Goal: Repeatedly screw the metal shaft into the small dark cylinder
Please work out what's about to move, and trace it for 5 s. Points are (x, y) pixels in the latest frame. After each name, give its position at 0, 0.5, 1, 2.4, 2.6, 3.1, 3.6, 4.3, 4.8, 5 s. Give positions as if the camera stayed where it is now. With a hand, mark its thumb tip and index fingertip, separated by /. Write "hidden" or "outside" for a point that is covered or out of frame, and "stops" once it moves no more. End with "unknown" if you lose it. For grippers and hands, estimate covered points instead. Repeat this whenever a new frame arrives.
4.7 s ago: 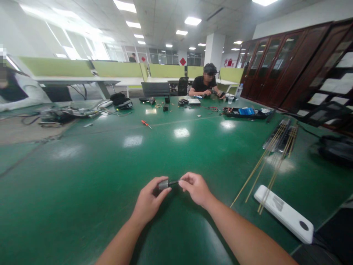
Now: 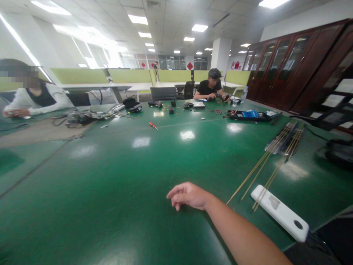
dark metal cylinder with shaft: hidden hidden (130, 196) (166, 189) (165, 189) (165, 191) (165, 191) (165, 191) (164, 188) (164, 188)
right hand: (172, 201)/(168, 200) (173, 202)/(168, 200) (173, 197)/(170, 196) (174, 198)/(171, 183) (173, 197)/(171, 184) (172, 196)/(171, 192) (172, 196)/(171, 191) (172, 196)/(171, 192) (172, 192)/(172, 189) (173, 192)/(172, 189)

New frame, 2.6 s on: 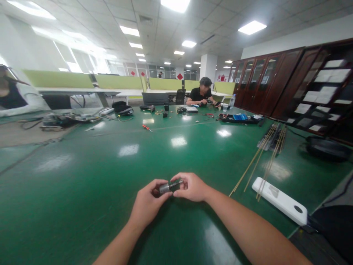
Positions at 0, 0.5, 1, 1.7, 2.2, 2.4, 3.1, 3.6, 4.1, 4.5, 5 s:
right hand: (174, 196)/(172, 183) (174, 195)/(172, 191) (174, 194)/(172, 191) (173, 195)/(172, 191) (174, 189)/(173, 187) (174, 189)/(173, 187) (176, 189)/(174, 187) (177, 187)/(176, 186) (177, 187)/(176, 185) stops

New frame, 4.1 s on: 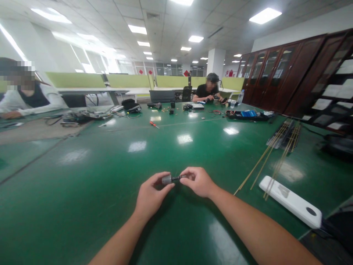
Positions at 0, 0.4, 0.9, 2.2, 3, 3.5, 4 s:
right hand: (181, 181)/(180, 179) (182, 180)/(181, 178) (183, 179)/(182, 178) (186, 178)/(185, 176) (198, 158)/(200, 172) (195, 160)/(196, 172) (185, 187)/(182, 188)

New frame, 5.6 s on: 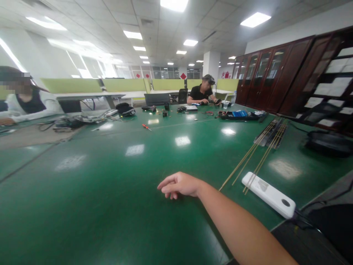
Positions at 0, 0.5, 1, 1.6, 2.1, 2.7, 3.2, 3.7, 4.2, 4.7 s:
right hand: (162, 193)/(158, 191) (161, 195)/(157, 192) (165, 187)/(162, 179) (171, 188)/(167, 180) (168, 188)/(167, 184) stops

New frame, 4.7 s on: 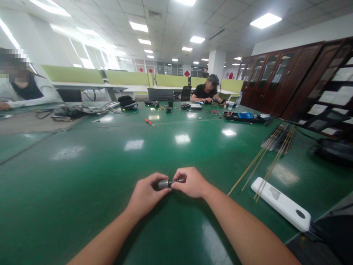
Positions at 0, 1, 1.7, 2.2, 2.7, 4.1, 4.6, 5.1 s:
right hand: (173, 186)/(175, 184) (175, 184)/(176, 182) (176, 183)/(177, 181) (177, 182)/(178, 180) (178, 181)/(179, 179) (184, 164)/(186, 169) (180, 169)/(182, 171) (181, 182)/(176, 180)

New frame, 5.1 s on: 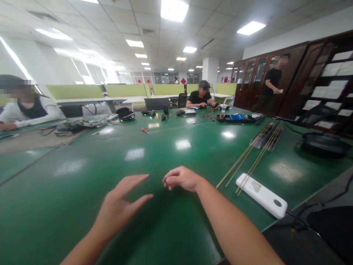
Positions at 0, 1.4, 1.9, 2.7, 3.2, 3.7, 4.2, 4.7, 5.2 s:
right hand: (166, 182)/(163, 182) (161, 187)/(159, 186) (160, 189)/(158, 187) (173, 183)/(167, 172) (168, 190)/(166, 182) (167, 187)/(165, 182) stops

